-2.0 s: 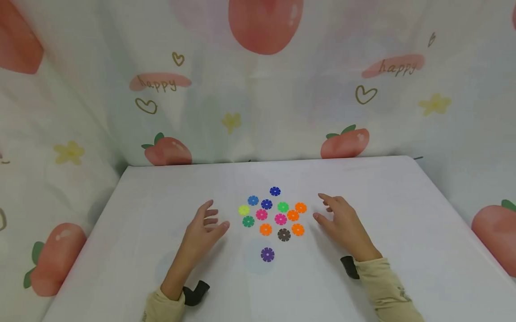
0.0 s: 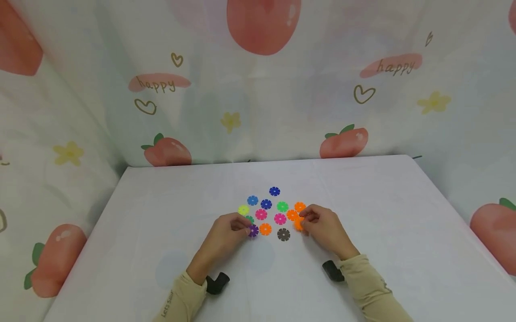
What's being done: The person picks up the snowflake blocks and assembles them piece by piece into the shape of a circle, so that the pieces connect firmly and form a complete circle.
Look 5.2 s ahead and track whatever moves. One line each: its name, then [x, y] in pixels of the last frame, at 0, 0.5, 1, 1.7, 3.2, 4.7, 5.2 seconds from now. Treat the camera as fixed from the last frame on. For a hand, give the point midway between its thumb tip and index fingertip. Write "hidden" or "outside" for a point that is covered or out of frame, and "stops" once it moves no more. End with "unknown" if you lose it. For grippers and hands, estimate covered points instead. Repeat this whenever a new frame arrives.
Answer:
purple snowflake block: [253, 231] [256, 217] [263, 217] [264, 220] [255, 211] [257, 213] [261, 215]
orange snowflake block: [299, 224] [287, 214] [278, 216] [273, 219] [262, 210] [263, 212] [268, 212]
brown snowflake block: [284, 234] [284, 234] [284, 234] [284, 234] [284, 234] [293, 213] [290, 211]
left hand: [260, 228] [264, 217] [270, 219] [273, 222] [263, 212] [266, 214] [270, 216]
right hand: [310, 221] [298, 211] [290, 213] [286, 216] [289, 216] [304, 211] [299, 209]

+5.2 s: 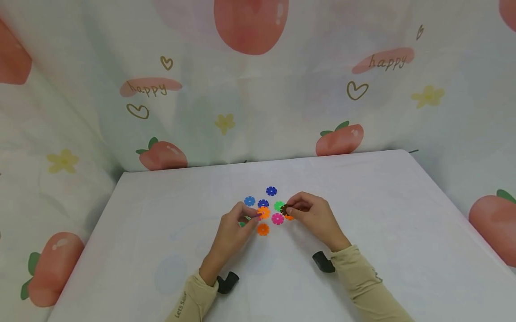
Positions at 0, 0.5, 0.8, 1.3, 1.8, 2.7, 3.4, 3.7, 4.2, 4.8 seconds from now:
purple snowflake block: [257, 216] [261, 215] [262, 215] [260, 215] [251, 228] [247, 232] [245, 233] [246, 233] [249, 233] [249, 236]
orange snowflake block: [264, 213] [267, 213] [267, 213] [265, 214] [259, 223] [251, 224] [250, 224] [250, 224] [254, 226] [256, 228]
brown snowflake block: [285, 210] [276, 213] [276, 214] [272, 213] [266, 219] [257, 217] [255, 216] [256, 217] [259, 219] [261, 221]
orange snowflake block: [297, 202] [297, 202] [297, 202] [297, 202] [297, 202] [296, 205] [300, 207] [301, 207] [287, 210] [272, 217]
right hand: [296, 208] [288, 213] [286, 214] [283, 213] [276, 218] [304, 203] [309, 205] [310, 203] [295, 206] [282, 212]

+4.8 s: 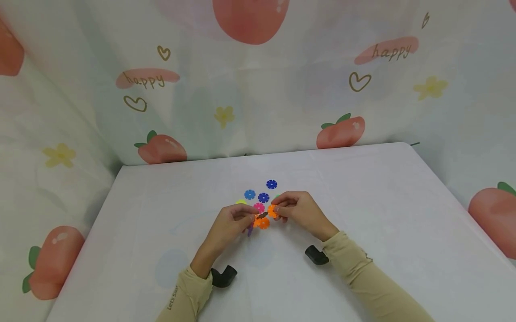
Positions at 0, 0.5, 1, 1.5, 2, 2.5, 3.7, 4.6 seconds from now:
purple snowflake block: [250, 230] [251, 230] [251, 234] [251, 246] [251, 249] [254, 250] [252, 253] [252, 256]
orange snowflake block: [256, 222] [256, 222] [256, 224] [251, 235] [248, 238] [249, 240] [248, 243] [248, 245]
brown snowflake block: [262, 216] [262, 216] [260, 217] [255, 227] [252, 229] [251, 230] [250, 234] [252, 235]
orange snowflake block: [273, 211] [272, 212] [266, 213] [261, 220] [259, 221] [255, 221] [255, 224] [257, 225]
pink snowflake block: [278, 212] [278, 212] [278, 212] [278, 212] [278, 212] [278, 212] [272, 213] [263, 220]
right hand: [283, 206] [280, 207] [276, 208] [271, 215] [272, 210] [277, 198] [282, 213] [272, 222]

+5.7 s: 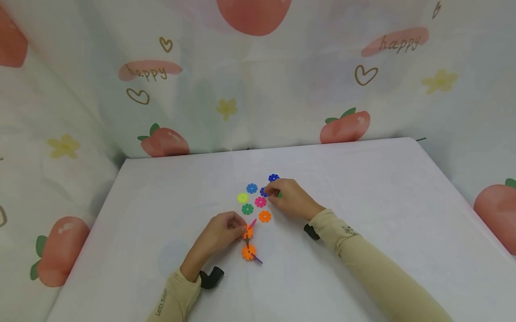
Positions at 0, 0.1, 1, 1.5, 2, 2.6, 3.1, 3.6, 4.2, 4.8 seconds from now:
purple snowflake block: [257, 259] [258, 259] [259, 260] [258, 259] [257, 260] [259, 262] [269, 261] stops
orange snowflake block: [249, 252] [250, 253] [250, 254] [249, 253] [249, 253] [251, 256] [258, 260] stops
brown snowflake block: [248, 242] [248, 243] [247, 244] [248, 243] [248, 244] [249, 245] [252, 251] stops
orange snowflake block: [248, 233] [248, 233] [247, 234] [248, 234] [249, 234] [250, 235] [246, 243] stops
pink snowflake block: [252, 224] [252, 225] [252, 225] [252, 224] [254, 224] [253, 227] [246, 232] [243, 235] stops
dark blue snowflake block: [264, 191] [264, 191] [267, 194] [266, 204] [260, 215] [258, 219] [249, 223] [245, 225] stops
right hand: [275, 196] [275, 194] [277, 191] [277, 202] [271, 213] [269, 216] [259, 217] [265, 200] [291, 192] [290, 193]

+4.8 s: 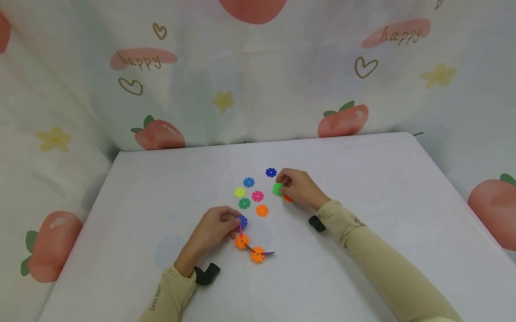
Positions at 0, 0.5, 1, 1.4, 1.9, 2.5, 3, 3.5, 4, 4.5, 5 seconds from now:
brown snowflake block: [249, 248] [249, 248] [249, 248] [250, 250] [247, 254] [250, 254] [254, 257] [255, 257] [254, 258] [254, 256] [250, 258]
orange snowflake block: [241, 241] [242, 240] [242, 242] [243, 243] [240, 246] [241, 248] [245, 256] [245, 256] [244, 255] [244, 253] [241, 253]
pink snowflake block: [240, 230] [241, 230] [241, 231] [242, 232] [240, 235] [238, 238] [240, 246] stops
dark blue snowflake block: [242, 222] [243, 221] [245, 221] [246, 223] [244, 227] [241, 230] [237, 237] stops
bright green snowflake block: [277, 189] [263, 203] [252, 214] [251, 217] [248, 220] [244, 219] [240, 227] [240, 226] [240, 225] stops
pink snowflake block: [257, 196] [257, 196] [257, 196] [257, 196] [257, 196] [257, 196] [257, 196] [257, 194] [258, 197] [250, 211] [246, 215]
left hand: [250, 219] [251, 218] [252, 219] [253, 220] [252, 222] [247, 225] [244, 232] [249, 224] stops
right hand: [288, 188] [273, 203] [264, 214] [262, 216] [259, 221] [255, 212] [264, 195] [265, 196] [268, 195] [261, 208] [258, 213]

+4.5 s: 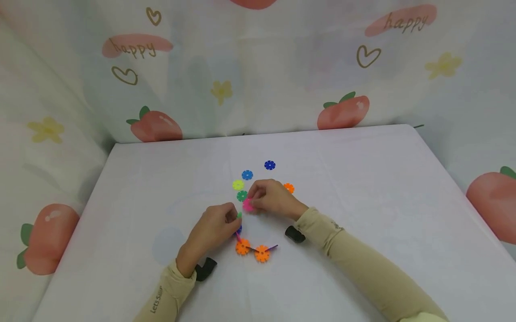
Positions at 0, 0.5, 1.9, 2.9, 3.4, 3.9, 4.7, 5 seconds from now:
dark blue snowflake block: [239, 230] [239, 230] [240, 233] [232, 237] stops
bright green snowflake block: [239, 216] [241, 215] hidden [233, 226] stops
pink snowflake block: [248, 205] [245, 209] [240, 214] [235, 217] stops
dark green snowflake block: [242, 195] [242, 195] [242, 195] [242, 195] [242, 197] [247, 197] [241, 208] [239, 210]
right hand: [260, 202] [257, 207] [250, 211] [252, 191] [252, 199] [255, 196] [252, 210] [250, 213]

